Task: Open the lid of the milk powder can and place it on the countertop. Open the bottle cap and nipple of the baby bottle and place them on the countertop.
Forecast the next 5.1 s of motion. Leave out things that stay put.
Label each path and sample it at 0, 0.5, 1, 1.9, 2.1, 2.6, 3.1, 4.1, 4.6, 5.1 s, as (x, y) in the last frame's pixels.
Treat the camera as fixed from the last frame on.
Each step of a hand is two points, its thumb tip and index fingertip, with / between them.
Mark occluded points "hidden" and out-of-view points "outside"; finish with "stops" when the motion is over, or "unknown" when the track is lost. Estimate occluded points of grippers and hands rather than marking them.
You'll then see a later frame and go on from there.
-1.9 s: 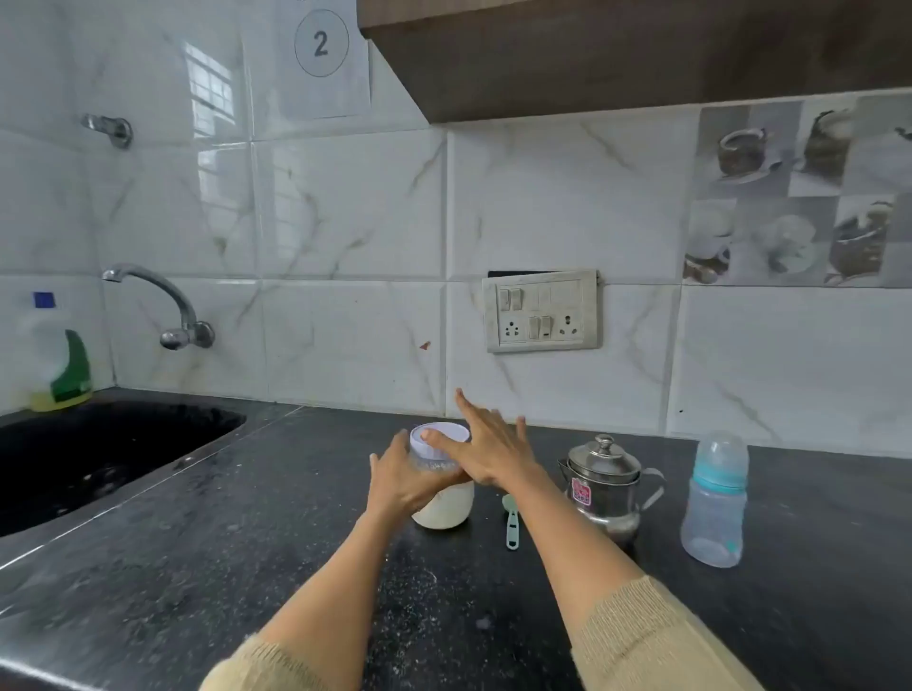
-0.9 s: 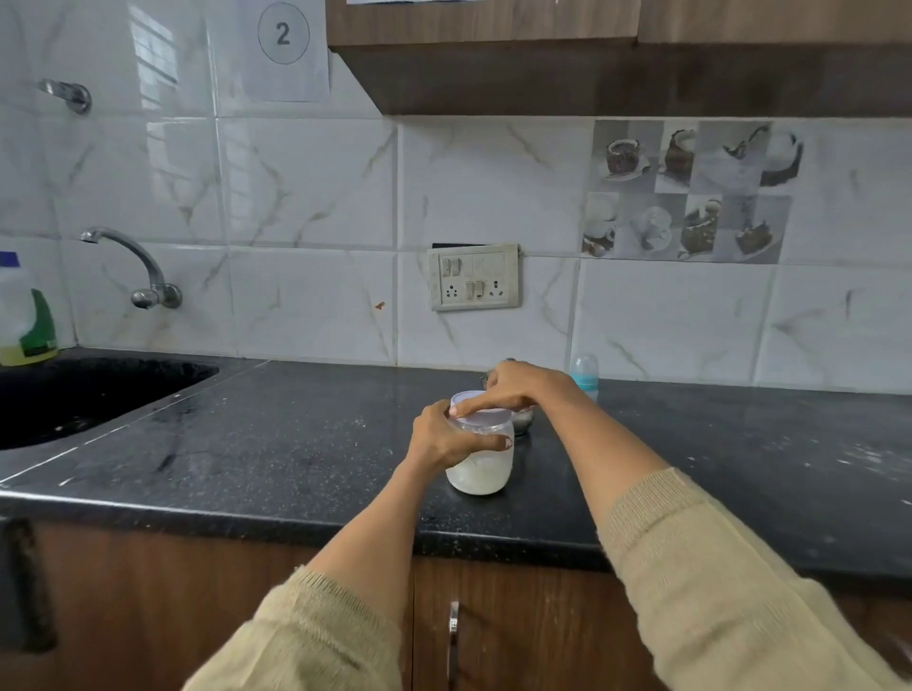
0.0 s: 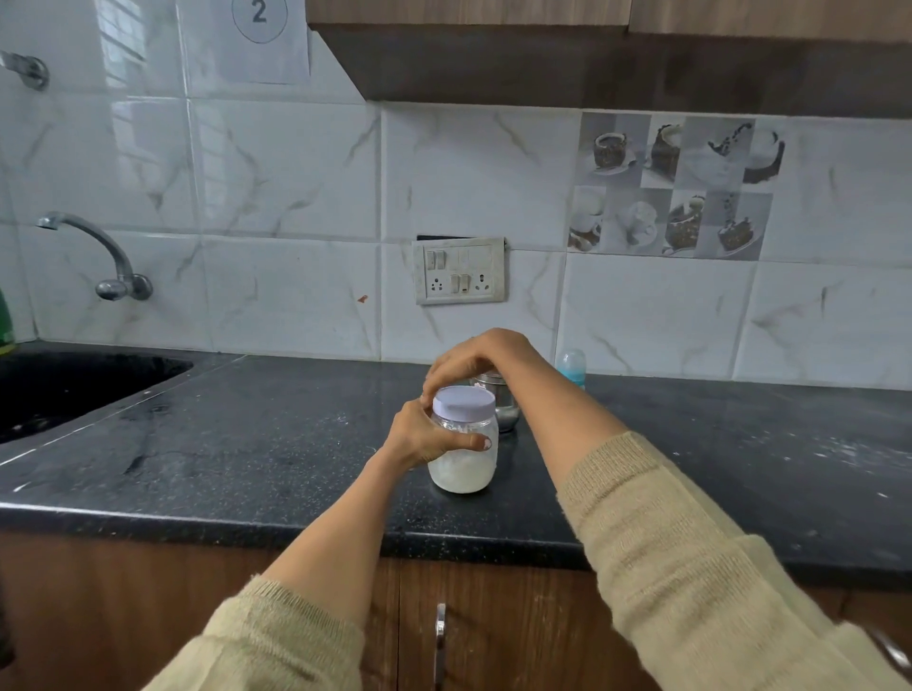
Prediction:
clear milk powder jar: (463, 452) (461, 447) (424, 432) (374, 396) stops
lavender jar lid: (463, 402) (470, 372) (499, 407) (368, 457) (367, 463) stops
translucent baby bottle: (577, 388) (577, 388) (577, 388) (577, 388) (577, 388) (577, 388) (577, 388) (542, 417) (484, 441) (477, 448)
clear bottle cap: (571, 362) (571, 362) (571, 362) (571, 362) (571, 362) (571, 362) (571, 362) (543, 375) (486, 384) (481, 386)
bottle nipple with teal ring: (573, 378) (573, 378) (573, 378) (573, 378) (573, 378) (573, 378) (573, 378) (541, 392) (484, 407) (479, 409)
left hand: (490, 443)/(459, 409) (489, 442)/(459, 415) (446, 429)/(402, 398) (387, 394)/(351, 380) (386, 394)/(349, 379) (468, 354)/(388, 323) (574, 425)/(528, 388) (550, 441)/(528, 418) (497, 456)/(471, 437) (495, 460)/(467, 433)
right hand: (408, 412)/(443, 389) (469, 399)/(441, 362) (503, 434)/(515, 402) (372, 483)/(390, 461) (371, 484)/(387, 466) (484, 398)/(481, 374) (568, 408)/(604, 386) (531, 423)/(547, 403) (472, 446)/(498, 423) (469, 425)/(479, 413)

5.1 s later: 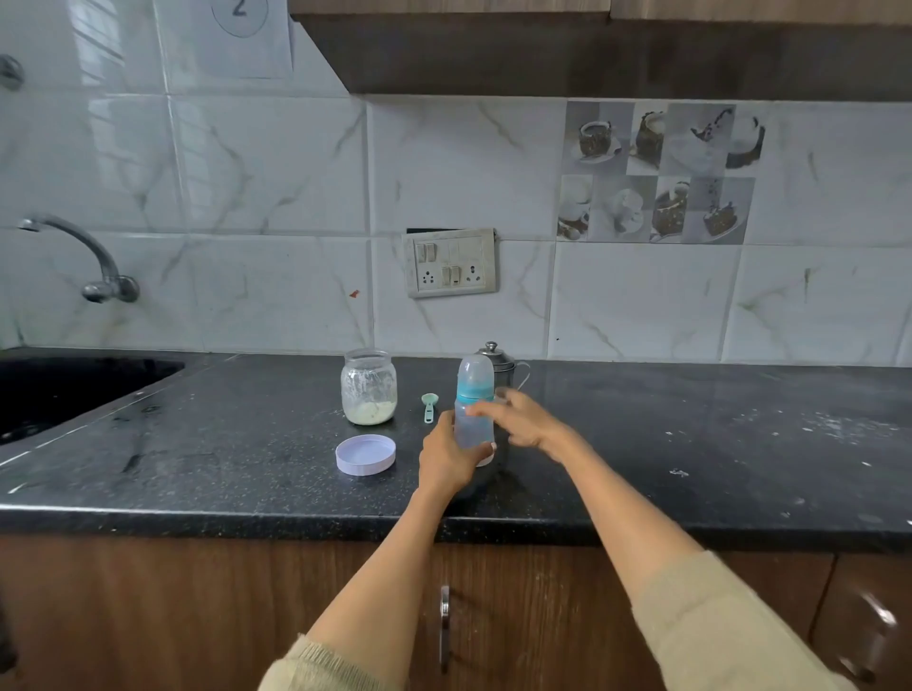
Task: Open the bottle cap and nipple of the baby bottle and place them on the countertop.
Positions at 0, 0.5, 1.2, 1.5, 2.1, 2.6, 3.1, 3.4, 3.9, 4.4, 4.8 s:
clear bottle cap: (476, 372) (476, 366) (476, 371) (476, 372) (472, 371) (473, 370) (485, 343) (540, 383) (539, 418) stops
bottle nipple with teal ring: (475, 395) (475, 393) (475, 395) (475, 395) (478, 393) (473, 393) (475, 387) (475, 387) (474, 388) (476, 395) (494, 354)
left hand: (492, 444)/(464, 419) (498, 441)/(464, 423) (496, 443)/(464, 425) (497, 443)/(463, 423) (495, 391)/(466, 387) (494, 395)/(480, 395) (489, 395)/(473, 390) (490, 396)/(477, 391) (493, 397)/(473, 390) (493, 405)/(475, 403) (493, 401)/(463, 391)
right hand: (465, 410)/(475, 399) (457, 377)/(468, 358) (450, 379)/(468, 370) (447, 387)/(451, 376) (456, 390)/(459, 376) (466, 391)/(461, 376) (476, 349)/(464, 336) (532, 378)/(536, 370) (523, 402)/(550, 377) (447, 393)/(469, 382) (481, 360)/(475, 341)

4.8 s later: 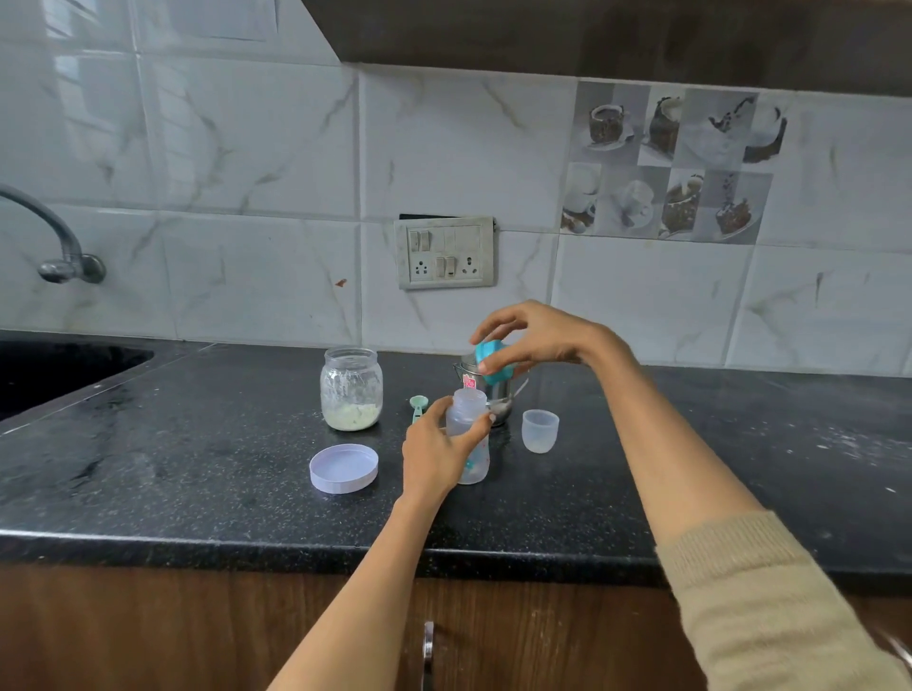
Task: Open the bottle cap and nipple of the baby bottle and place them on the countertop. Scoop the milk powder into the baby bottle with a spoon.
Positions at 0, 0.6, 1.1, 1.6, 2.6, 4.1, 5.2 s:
clear milk powder jar: (352, 390) (352, 390) (352, 390) (352, 390) (351, 385) (395, 369) (383, 383)
bottle nipple with teal ring: (493, 360) (559, 463) stops
small mint green spoon: (418, 407) (418, 407) (418, 407) (418, 407) hidden (412, 364) (403, 369)
left hand: (490, 413)/(456, 398) (496, 412)/(461, 403) (494, 417)/(459, 402) (484, 396)/(417, 369) (380, 403)/(307, 376) (421, 409)/(382, 351) (410, 421)/(364, 364)
right hand: (479, 368)/(472, 345) (549, 481)/(545, 444) (548, 483)/(544, 435) (495, 340)/(500, 317) (413, 405)/(418, 409) (413, 346)/(417, 336) (409, 356)/(416, 354)

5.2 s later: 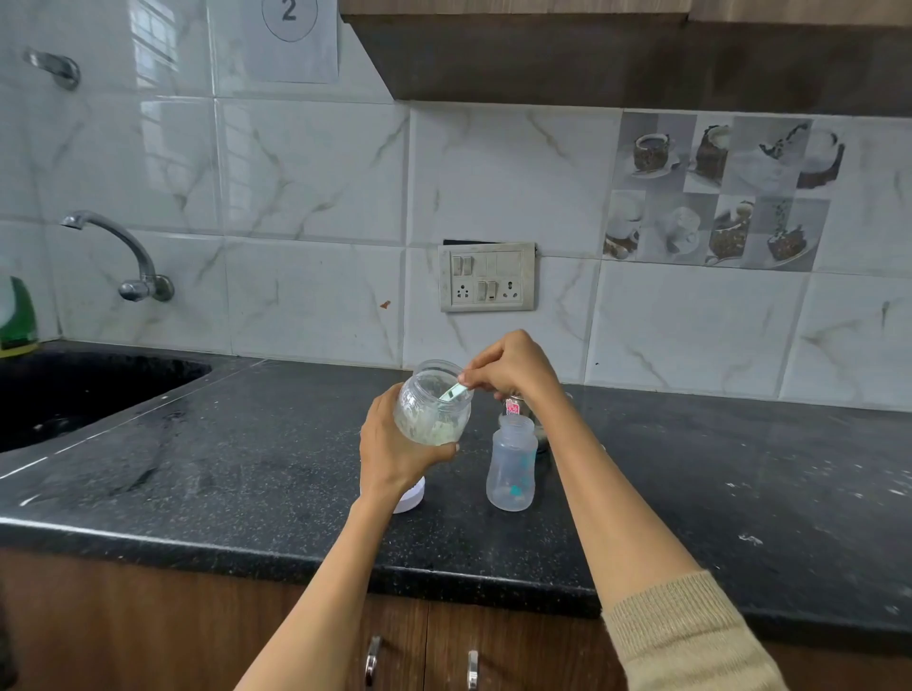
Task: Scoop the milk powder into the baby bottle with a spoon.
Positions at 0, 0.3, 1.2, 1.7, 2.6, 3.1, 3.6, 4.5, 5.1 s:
small mint green spoon: (452, 393) (455, 387) (550, 391) (545, 401) (536, 417) (530, 420) (538, 410) (499, 354) (443, 366)
left hand: (457, 445)/(414, 387) (457, 441)/(418, 393) (443, 423)/(394, 398) (474, 430)/(400, 396) (534, 457)/(502, 430) (531, 457)/(501, 429) (534, 458)/(501, 431) (495, 387)/(447, 376) (430, 405)/(393, 390)
right hand: (458, 381)/(465, 379) (482, 378)/(486, 381) (587, 393)/(587, 393) (580, 399)/(583, 399) (562, 408)/(554, 397) (571, 411)/(550, 407) (572, 393)/(565, 384) (533, 356)/(539, 355) (470, 369)/(470, 367)

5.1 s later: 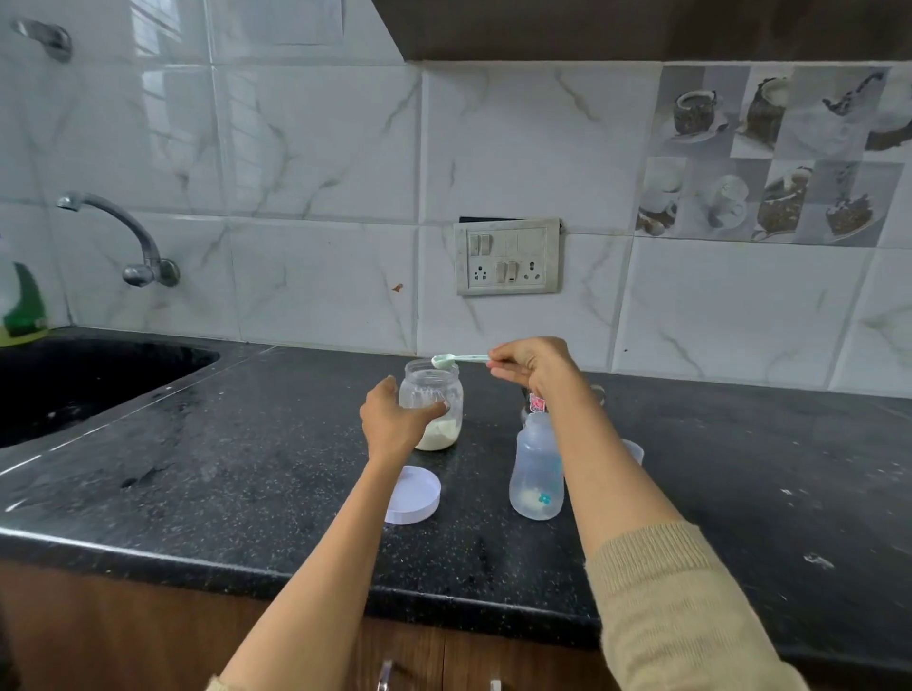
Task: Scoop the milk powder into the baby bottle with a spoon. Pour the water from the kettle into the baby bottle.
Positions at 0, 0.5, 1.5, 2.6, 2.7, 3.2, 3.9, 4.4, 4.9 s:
small mint green spoon: (460, 359) (499, 407) (499, 437) stops
small steel kettle: (534, 406) (534, 406) (534, 406) (571, 406) (572, 405) (585, 389) (652, 409) (647, 447) (636, 448)
left hand: (446, 401)/(405, 384) (446, 415)/(425, 403) (492, 367)/(442, 342) (571, 476)/(536, 460) stops
right hand: (490, 361)/(490, 359) (504, 391)/(511, 379) (520, 388)/(522, 378) (591, 386)/(587, 397) (592, 388)/(588, 399) (610, 372)/(603, 379) (676, 353)/(663, 366) (660, 373)/(647, 385) (640, 368)/(632, 379)

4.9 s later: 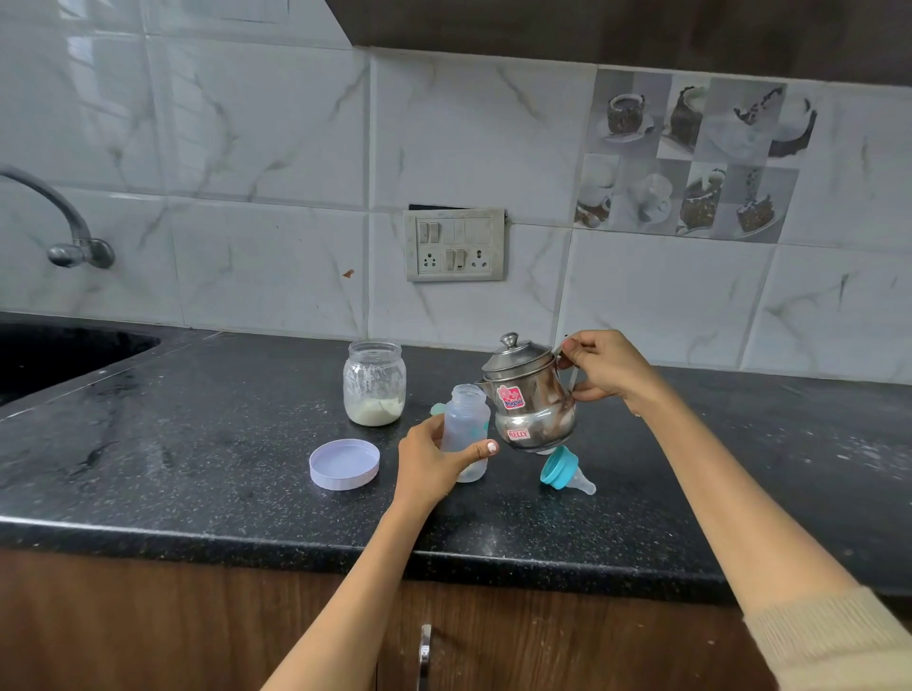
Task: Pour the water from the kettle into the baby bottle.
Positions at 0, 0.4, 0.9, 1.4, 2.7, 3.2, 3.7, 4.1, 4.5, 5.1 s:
small steel kettle: (529, 398) (530, 385) (531, 379) (530, 375) (531, 372) stops
right hand: (561, 343)/(554, 353) (548, 320)/(546, 334) (540, 315)/(537, 323) (537, 313)/(534, 320) (532, 311)/(529, 319) (532, 311)/(528, 316) (531, 309)/(526, 315) (529, 311)/(525, 315) stops

